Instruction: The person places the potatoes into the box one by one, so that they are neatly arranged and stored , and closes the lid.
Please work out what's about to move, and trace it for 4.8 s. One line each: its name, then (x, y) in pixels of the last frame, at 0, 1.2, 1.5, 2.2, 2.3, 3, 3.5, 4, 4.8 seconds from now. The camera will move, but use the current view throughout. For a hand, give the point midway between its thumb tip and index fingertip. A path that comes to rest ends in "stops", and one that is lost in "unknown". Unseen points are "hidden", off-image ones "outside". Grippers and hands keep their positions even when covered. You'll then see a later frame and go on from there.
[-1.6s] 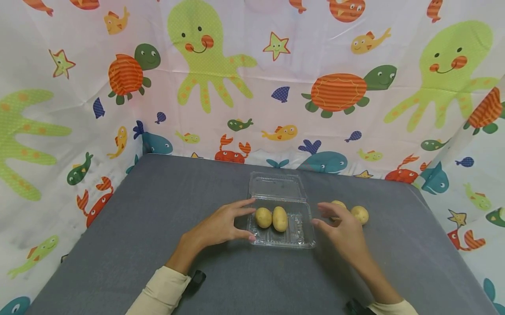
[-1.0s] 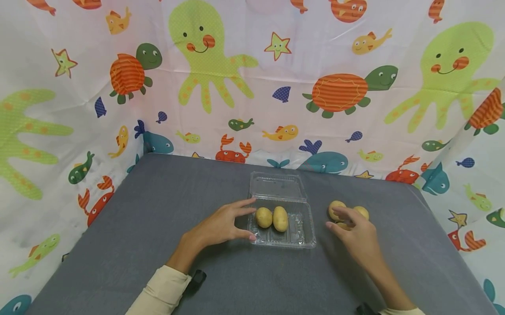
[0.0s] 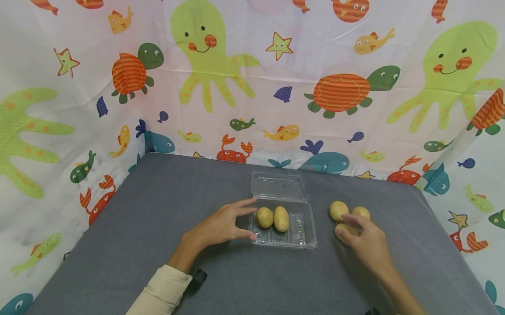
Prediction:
right hand: (340, 222) (343, 232) (344, 234) (346, 233) (346, 233) (345, 233) (343, 233) (340, 228) (337, 220)

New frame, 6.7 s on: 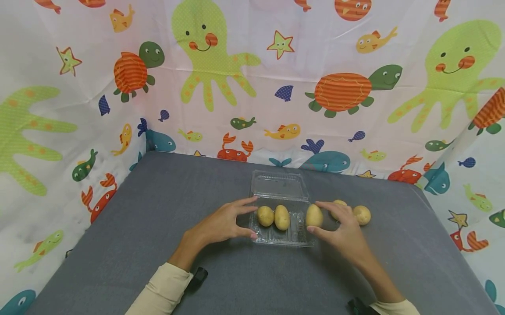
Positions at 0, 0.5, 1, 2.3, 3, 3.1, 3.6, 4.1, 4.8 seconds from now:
yellow potato: (314, 217) (307, 217) (303, 217) (297, 219) stops
right hand: (312, 214) (306, 214) (302, 214) (295, 216) (295, 216) (296, 216) (302, 214) (313, 211) (329, 209)

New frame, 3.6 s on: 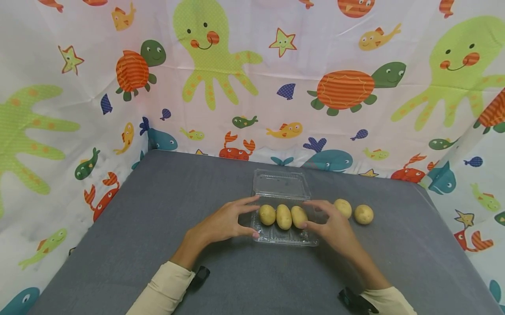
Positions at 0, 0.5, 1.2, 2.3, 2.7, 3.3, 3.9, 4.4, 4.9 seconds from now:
right hand: (304, 213) (315, 210) (331, 209) (355, 207) (360, 207) stops

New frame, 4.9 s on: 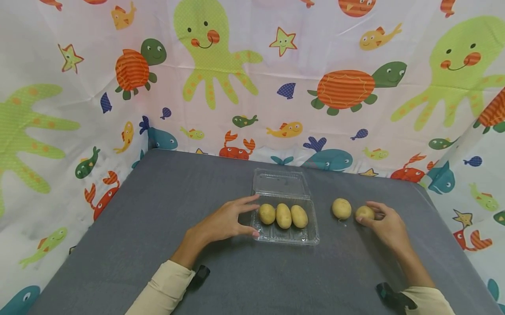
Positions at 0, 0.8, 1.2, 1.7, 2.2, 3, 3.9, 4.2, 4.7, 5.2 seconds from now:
yellow potato: (365, 215) (367, 218) (368, 219) (368, 221) (369, 218) (358, 212) (335, 211) (328, 212) (309, 216) (295, 223)
right hand: (361, 210) (365, 214) (365, 216) (365, 219) (365, 216) (353, 209) (332, 209) (323, 210) (307, 215) (293, 220)

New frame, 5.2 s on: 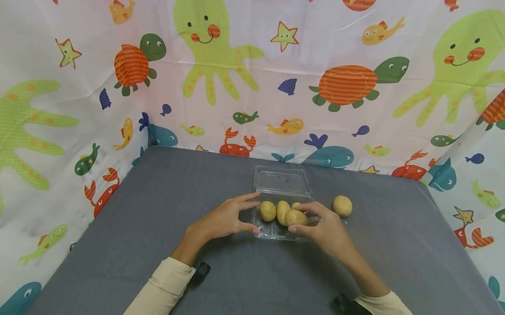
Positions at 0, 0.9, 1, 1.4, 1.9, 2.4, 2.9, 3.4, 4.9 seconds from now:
yellow potato: (296, 220) (280, 224) (280, 224) (275, 224) (271, 223) (266, 227) stops
right hand: (293, 217) (277, 223) (276, 223) (272, 222) (270, 222) (270, 223) (271, 223) (275, 223) (312, 209)

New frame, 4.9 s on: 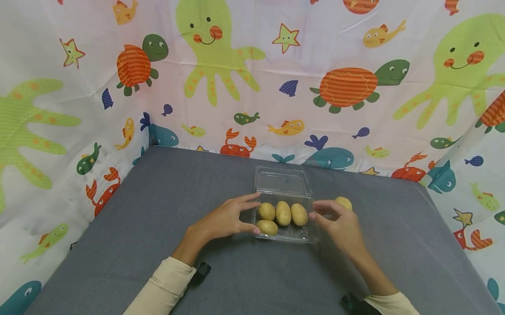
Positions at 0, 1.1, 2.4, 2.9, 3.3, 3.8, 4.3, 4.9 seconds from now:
yellow potato: (343, 205) (343, 205) (342, 208) (343, 208) (344, 208) (346, 211) (346, 214) (346, 216)
right hand: (312, 209) (338, 201) (344, 204) (345, 208) (347, 206) (347, 208) (344, 210) (343, 213)

